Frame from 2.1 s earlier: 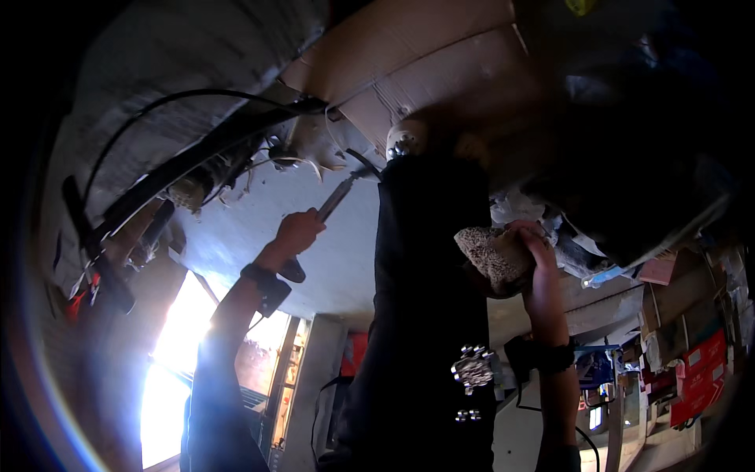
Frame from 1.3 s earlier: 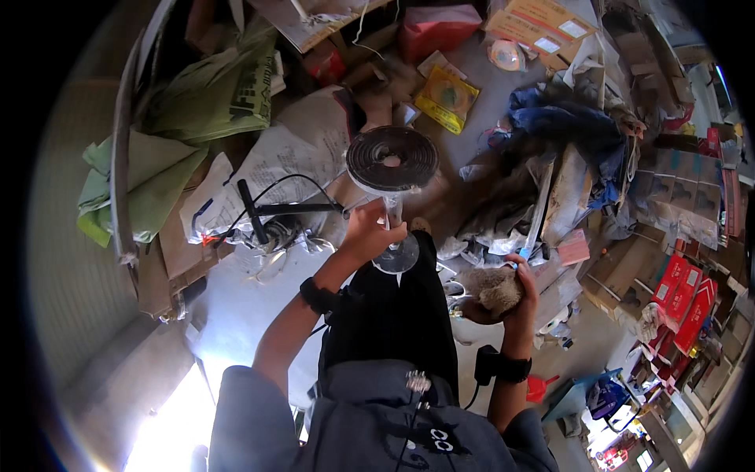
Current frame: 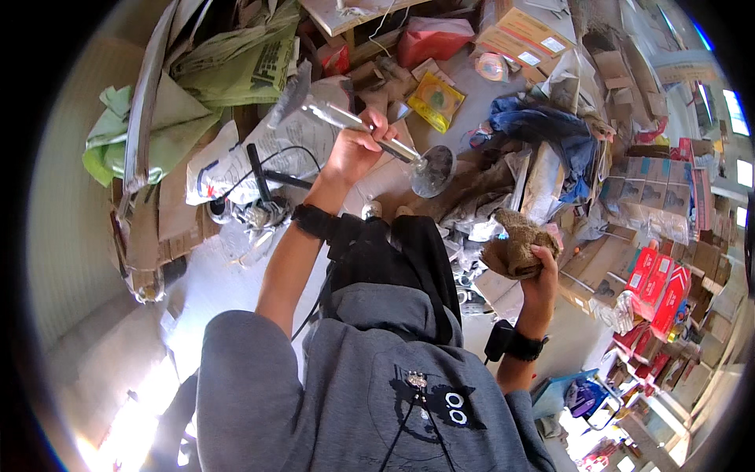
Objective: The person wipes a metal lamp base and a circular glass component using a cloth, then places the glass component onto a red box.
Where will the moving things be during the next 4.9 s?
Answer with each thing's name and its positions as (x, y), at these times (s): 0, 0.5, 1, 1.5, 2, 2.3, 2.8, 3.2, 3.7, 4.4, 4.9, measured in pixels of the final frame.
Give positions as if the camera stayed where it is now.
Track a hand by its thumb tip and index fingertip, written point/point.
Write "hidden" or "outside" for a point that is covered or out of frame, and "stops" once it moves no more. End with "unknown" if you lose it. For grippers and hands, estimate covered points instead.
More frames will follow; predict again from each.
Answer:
metal rod with two round discs: (368, 132) (370, 143) (370, 157) (368, 144) (366, 146) (373, 148) (377, 148) (369, 149) (340, 154) (328, 177) (342, 165)
brown cloth: (517, 247) (470, 161) (444, 198) (414, 201) (429, 177) (431, 185) (452, 190) (417, 204) (434, 218) (430, 186) (390, 198)
left hand: (374, 150)/(378, 126) (357, 109)/(354, 122) (368, 135)/(363, 148) (367, 116)/(359, 134) (355, 119)/(359, 136) (364, 133)/(369, 129) (389, 144)/(386, 138) (374, 139)/(372, 140) (338, 139)/(341, 143) (328, 156)/(324, 161) (333, 149)/(339, 148)
right hand: (537, 248)/(533, 231) (484, 155)/(474, 138) (436, 178)/(424, 182) (418, 211)/(411, 196) (417, 209)/(414, 193) (429, 201)/(429, 180) (446, 174)/(442, 182) (411, 213)/(418, 209) (442, 218)/(445, 215) (449, 164)/(439, 155) (383, 203)/(386, 191)

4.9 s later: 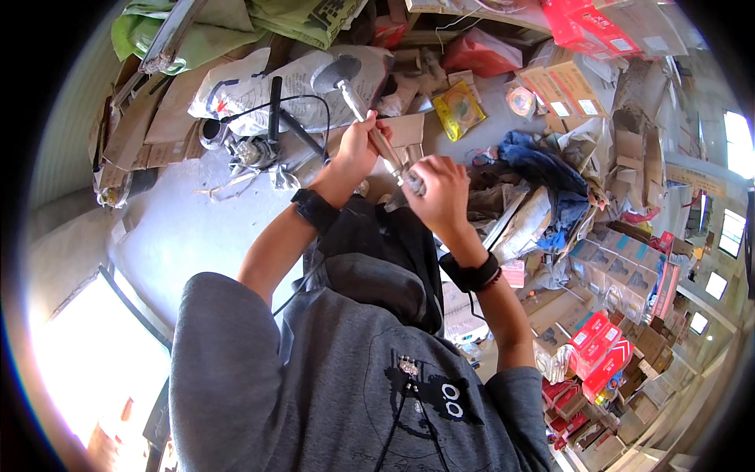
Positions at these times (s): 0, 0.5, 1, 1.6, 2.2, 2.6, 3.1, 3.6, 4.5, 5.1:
metal rod with two round discs: (373, 132) (366, 123) (353, 133) (368, 148) (378, 148) (387, 159) (404, 160) (405, 153) (377, 154) (373, 153)
brown cloth: (416, 182) (425, 200) (458, 173) (442, 139) (448, 175) (450, 166) (466, 183) (456, 201) (470, 179) (416, 168)
left hand: (372, 114)/(377, 115) (364, 102)/(366, 107) (346, 120)/(347, 122) (357, 132)/(364, 136) (366, 123)/(397, 119) (384, 137)/(415, 138) (432, 155)/(413, 143) (410, 132)/(413, 144) (378, 137)/(406, 137) (400, 137)/(427, 141)
right hand: (408, 184)/(416, 174) (406, 223)/(411, 218) (470, 178)/(486, 158) (423, 135)/(436, 122) (448, 153)/(451, 135) (420, 171)/(447, 137) (410, 204)/(402, 191) (413, 255)/(403, 247) (480, 200)/(489, 171) (424, 175)/(455, 136)

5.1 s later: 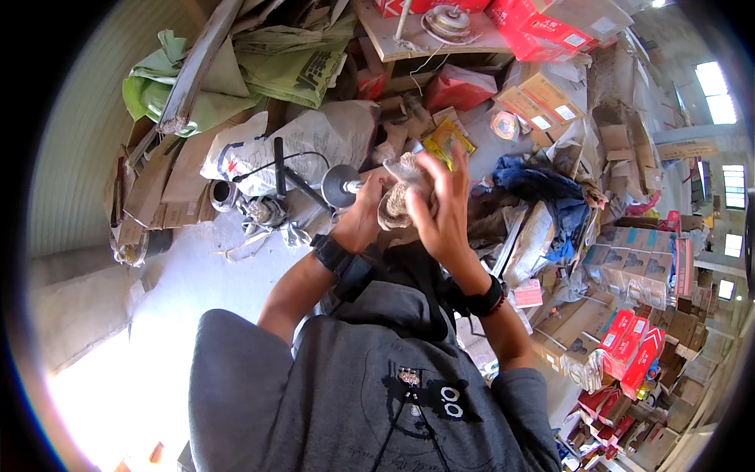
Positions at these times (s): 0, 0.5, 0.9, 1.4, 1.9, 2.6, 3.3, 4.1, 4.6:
metal rod with two round discs: (368, 190) (376, 190) (375, 196) (364, 198) (354, 214) (346, 214) (353, 213) (367, 171) (406, 182)
brown cloth: (402, 191) (433, 197) (422, 199) (409, 234) (460, 200) (449, 199) (450, 196) (460, 195) (428, 172)
left hand: (389, 173)/(413, 173) (390, 172)/(408, 170) (388, 170)/(410, 171) (364, 173)/(365, 185) (350, 203)/(369, 196) (338, 214)/(348, 196) (359, 197)/(368, 201) (386, 170)/(378, 162) (405, 190)/(400, 157)
right hand: (410, 196)/(428, 158) (453, 200)/(447, 162) (429, 212)/(427, 175) (414, 281)/(392, 280) (469, 220)/(462, 210) (464, 208)/(447, 193) (460, 201)/(451, 188) (482, 193)/(480, 175) (444, 179)/(434, 157)

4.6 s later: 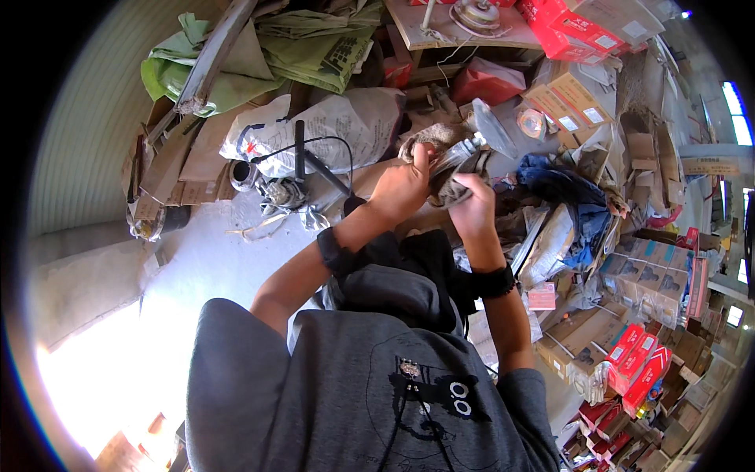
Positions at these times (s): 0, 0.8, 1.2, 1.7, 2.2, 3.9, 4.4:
metal rod with two round discs: (425, 173) (431, 188) (438, 186) (449, 180) (465, 174) (479, 180) (452, 171)
brown cloth: (448, 165) (450, 168) (454, 172) (465, 157) (483, 165) (465, 199) (441, 216)
left hand: (424, 181)/(420, 148) (424, 204)/(421, 189) (437, 210)/(427, 189) (430, 194)/(437, 195) (446, 198)/(445, 189) (463, 135)/(457, 137) (477, 127)/(469, 156)
right hand: (464, 173)/(455, 150) (462, 175)/(469, 151) (456, 150)/(464, 135) (506, 136)/(485, 122) (518, 162)/(498, 142) (478, 172)/(468, 167) (432, 214)/(427, 200)

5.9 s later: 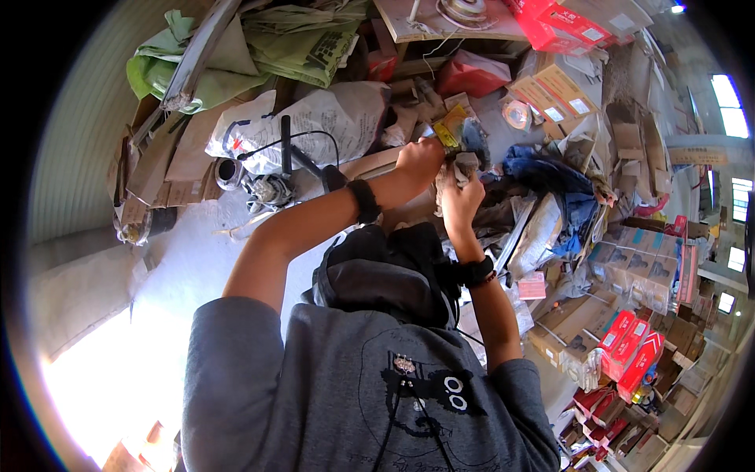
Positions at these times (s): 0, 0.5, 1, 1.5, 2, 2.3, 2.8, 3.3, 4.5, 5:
metal rod with two round discs: (407, 168) (411, 185) (429, 176) (410, 174) (423, 180) (413, 172) (425, 169) (417, 172) (415, 187) (406, 192)
brown cloth: (460, 173) (465, 186) (468, 157) (457, 172) (463, 173) (468, 162) (485, 189) (475, 169) (470, 182) (469, 185)
left hand: (428, 161)/(425, 158) (454, 170)/(433, 185) (461, 145)/(450, 167) (448, 157)/(429, 155) (458, 161)/(442, 154) (455, 155)/(442, 148) (458, 148)/(444, 139) (455, 158)/(445, 143) (456, 164)/(440, 171) (442, 178)/(421, 170)
right hand: (450, 170)/(455, 164) (465, 175)/(460, 171) (465, 152)/(458, 150) (460, 153)/(464, 145) (466, 146)/(469, 139) (461, 152)/(462, 147) (505, 185)/(500, 173) (490, 149)/(484, 139) (486, 164)/(476, 156) (491, 165)/(485, 157)

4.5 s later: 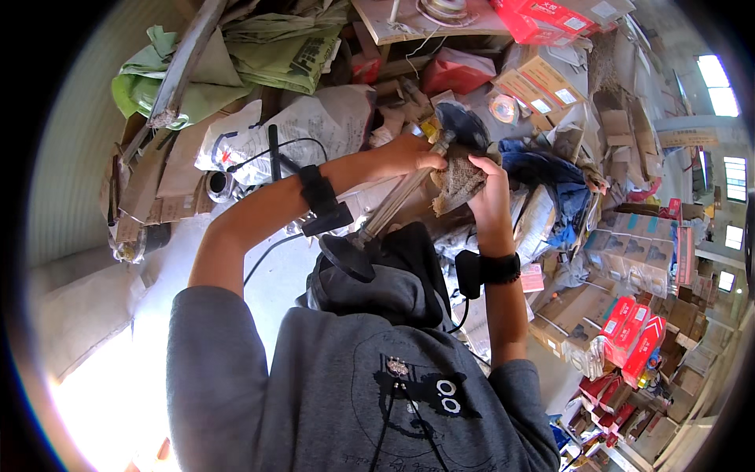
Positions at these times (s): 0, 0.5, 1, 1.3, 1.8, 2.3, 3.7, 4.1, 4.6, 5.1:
metal rod with two round discs: (405, 189) (396, 194) (392, 183) (396, 185) (429, 177) (448, 162) (398, 161) (354, 157) (372, 197) (371, 203)
brown cloth: (459, 181) (459, 184) (493, 183) (446, 177) (451, 174) (457, 192) (455, 186) (512, 176) (451, 184) (448, 194)
left hand: (444, 164)/(429, 171) (432, 178)/(410, 171) (422, 152)/(405, 160) (433, 163)/(413, 154) (449, 161)/(437, 152) (434, 185)/(446, 164) (401, 166)/(395, 163) (370, 169)/(365, 158) (382, 213)/(372, 212) (372, 220)/(368, 211)
right hand: (474, 162)/(464, 155) (480, 162)/(473, 155) (504, 176)/(503, 161) (455, 155)/(451, 146) (448, 132)/(464, 121) (460, 154)/(470, 138) (473, 173)/(473, 167) (529, 166)/(520, 154) (489, 153)/(461, 139) (452, 167)/(444, 166)

